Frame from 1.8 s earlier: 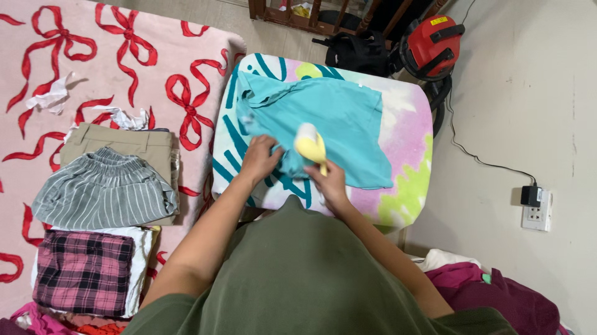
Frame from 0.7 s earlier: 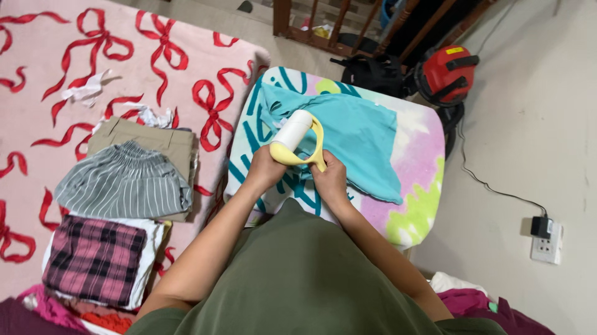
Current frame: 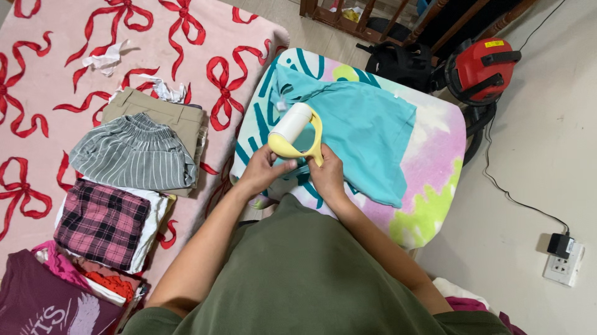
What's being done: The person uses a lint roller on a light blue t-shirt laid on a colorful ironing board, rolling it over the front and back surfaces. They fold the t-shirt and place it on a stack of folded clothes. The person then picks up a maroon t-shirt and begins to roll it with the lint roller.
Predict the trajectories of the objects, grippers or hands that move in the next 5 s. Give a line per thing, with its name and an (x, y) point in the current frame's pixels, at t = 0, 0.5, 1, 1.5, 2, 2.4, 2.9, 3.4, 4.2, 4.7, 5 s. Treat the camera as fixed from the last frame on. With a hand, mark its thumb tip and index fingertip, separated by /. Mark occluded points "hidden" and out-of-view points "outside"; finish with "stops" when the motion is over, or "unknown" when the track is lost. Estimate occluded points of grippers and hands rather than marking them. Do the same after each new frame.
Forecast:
light blue t-shirt: (350, 132) (340, 134) (341, 139) (361, 76) (352, 103) (341, 130) stops
yellow lint roller: (296, 132) (384, 179) (394, 196) (558, 55) (484, 142) (426, 178) (331, 146) (401, 162) (429, 141) (374, 117) (442, 133)
left hand: (291, 163)/(290, 147) (246, 174)/(236, 163) (242, 169)/(244, 169) (255, 2)/outside (244, 131)/(248, 132) (254, 163)/(250, 164) (269, 135)/(265, 140) (269, 136)/(266, 137) (274, 126)/(260, 113) (277, 119)/(269, 104) (278, 114)/(274, 114)
right hand: (308, 155)/(309, 151) (376, 199)/(382, 200) (389, 215)/(391, 214) (510, 86)/(522, 84) (463, 166)/(464, 168) (416, 194)/(428, 192) (347, 158)/(349, 143) (414, 169)/(420, 159) (435, 146)/(449, 142) (385, 122)/(385, 108) (448, 133)/(454, 126)

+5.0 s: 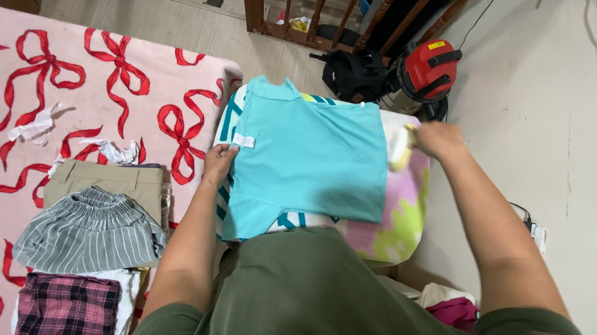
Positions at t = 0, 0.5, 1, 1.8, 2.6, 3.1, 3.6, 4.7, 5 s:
yellow lint roller: (402, 147) (284, 124) (407, 167) (390, 225) (366, 240) (236, 207) (331, 220) (285, 172) (358, 196)
left hand: (238, 150)/(234, 149) (232, 155)/(227, 157) (230, 155)/(220, 153) (237, 184)/(228, 183) (234, 193)/(230, 192) (229, 212)/(223, 209) (232, 207)/(219, 194) (250, 200)/(245, 174) (251, 200)/(242, 170)
right hand: (408, 147)/(413, 139) (297, 127)/(296, 112) (411, 168)/(416, 158) (396, 225)/(400, 214) (378, 249)/(381, 233) (255, 217)/(256, 194) (342, 227)/(343, 207) (303, 179)/(302, 165) (372, 205)/(371, 186)

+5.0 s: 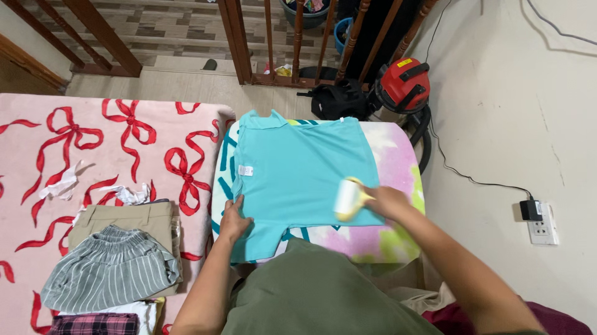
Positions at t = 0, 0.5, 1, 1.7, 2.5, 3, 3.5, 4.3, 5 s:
light blue t-shirt: (304, 172) (304, 172) (304, 172) (304, 172) (261, 172) (258, 175) (252, 179) (253, 172) (261, 203)
yellow lint roller: (351, 198) (319, 143) (405, 178) (317, 212) (385, 190) (379, 200) stops
left hand: (252, 221)/(240, 195) (248, 204)/(241, 189) (245, 208)/(236, 193) (239, 235)/(231, 226) (300, 214)/(293, 203) (301, 232)/(295, 230) (303, 234)/(295, 228) (306, 236)/(292, 224) (237, 239)/(221, 223)
right hand: (365, 204)/(361, 187) (333, 150)/(333, 134) (408, 172)/(410, 162) (336, 217)/(330, 201) (382, 211)/(401, 195) (332, 215)/(338, 193) (303, 214)/(298, 198) (303, 213)/(301, 212) (277, 163)/(268, 159)

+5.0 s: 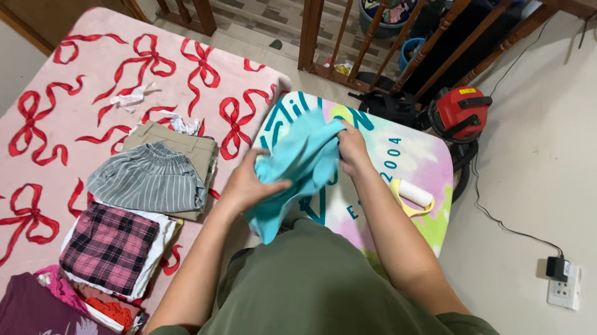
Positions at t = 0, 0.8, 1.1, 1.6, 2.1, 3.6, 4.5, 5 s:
light blue t-shirt: (298, 166) (299, 166) (307, 164) (311, 135) (331, 139) (330, 163) (341, 146) (346, 110)
left hand: (276, 180)/(266, 162) (248, 141)/(246, 138) (274, 130)/(288, 127) (277, 98)/(321, 98) (277, 163)/(274, 146) (301, 124)/(297, 133) (297, 90)/(296, 96) (274, 16)/(267, 24)
right hand: (332, 129)/(324, 123) (334, 172)/(334, 160) (359, 173)/(359, 158) (337, 179)/(350, 164) (372, 142)/(368, 129) (383, 164)/(382, 162) (408, 175)/(411, 164) (472, 93)/(486, 85)

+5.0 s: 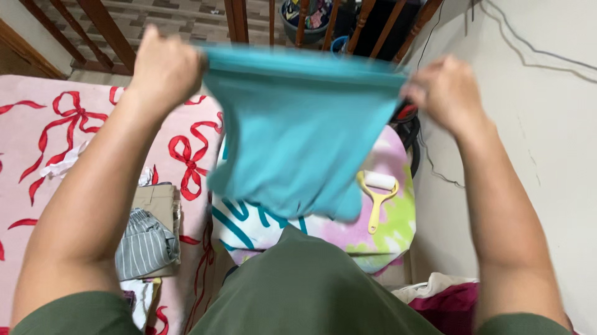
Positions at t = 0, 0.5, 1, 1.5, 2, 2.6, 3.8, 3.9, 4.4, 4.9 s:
light blue t-shirt: (297, 135) (301, 125) (295, 165) (303, 170) stops
yellow lint roller: (378, 187) (378, 187) (378, 187) (378, 187) (346, 183) (363, 213) (281, 177) (273, 178) (362, 161) (321, 150)
left hand: (197, 62)/(192, 72) (227, 182)/(224, 165) (258, 248)/(240, 220) (239, 253)/(245, 244) (249, 223)/(240, 224) (239, 227)/(230, 221) (258, 188)/(249, 180) (260, 186)/(251, 179) (257, 181)/(249, 176) (256, 174)/(256, 167)
right hand: (404, 92)/(414, 82) (390, 185)/(400, 165) (354, 241)/(368, 213) (376, 233)/(380, 224) (361, 198)/(360, 193) (378, 214)/(374, 206) (299, 175)/(295, 171) (295, 178)/(287, 171) (370, 157)/(379, 162) (333, 150)/(333, 149)

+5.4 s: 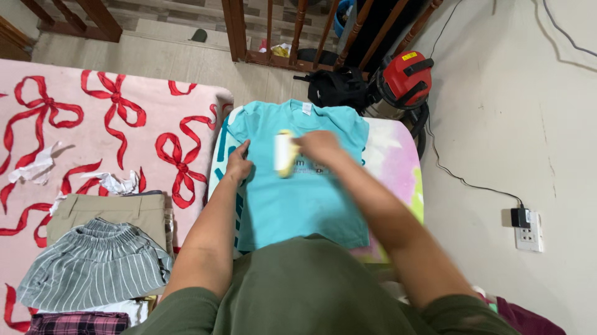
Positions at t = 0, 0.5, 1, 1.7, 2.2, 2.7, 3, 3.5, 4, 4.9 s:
light blue t-shirt: (303, 175) (303, 175) (303, 175) (303, 175) (303, 175) (303, 175) (303, 175) (303, 175) (307, 183) (423, 244)
yellow lint roller: (285, 153) (373, 158) (269, 191) (272, 209) (393, 209) (295, 224) (404, 224) (388, 192) (388, 192) hidden
left hand: (250, 164)/(250, 139) (245, 164)/(246, 139) (253, 195)/(243, 180) (251, 226)/(240, 213) (244, 236)/(236, 224) (242, 251)/(238, 237) (244, 253)/(242, 240) (251, 242)/(244, 238) (242, 146)/(229, 139) (219, 190)/(220, 171)
right hand: (301, 149)/(297, 143) (384, 153)/(385, 150) (289, 189)/(279, 178) (293, 210)/(286, 199) (399, 209)/(400, 204) (313, 228)/(305, 219) (421, 228)/(417, 214) (376, 228)/(392, 218) (279, 269)/(265, 248) (509, 245)/(513, 248)

